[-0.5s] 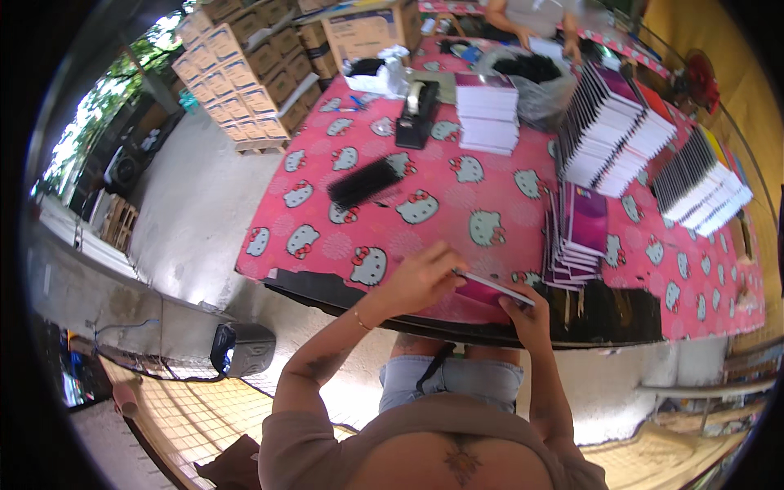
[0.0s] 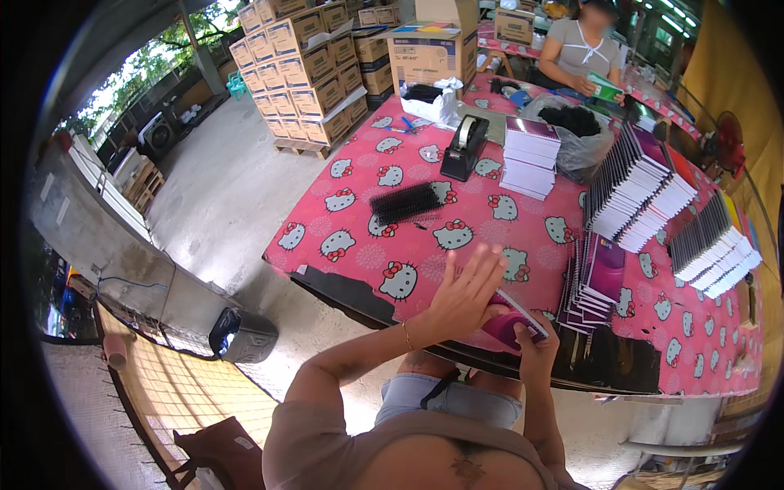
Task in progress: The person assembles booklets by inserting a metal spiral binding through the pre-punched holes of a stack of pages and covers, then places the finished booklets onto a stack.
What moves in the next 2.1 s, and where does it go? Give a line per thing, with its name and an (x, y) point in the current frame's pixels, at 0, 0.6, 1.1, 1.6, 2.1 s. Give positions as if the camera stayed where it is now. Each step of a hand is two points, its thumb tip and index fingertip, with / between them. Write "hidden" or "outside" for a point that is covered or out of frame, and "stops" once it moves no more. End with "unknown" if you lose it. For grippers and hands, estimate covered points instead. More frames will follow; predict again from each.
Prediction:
purple booklet: (513, 322) (528, 325) (517, 334) (517, 337) (491, 320)
black spiral binding coil: (500, 293) (518, 296) (517, 312) (517, 328) (495, 307)
left hand: (499, 326)/(500, 277) (511, 337)/(515, 286) (513, 336)/(516, 281) (518, 353)/(520, 300) (510, 370)/(516, 320)

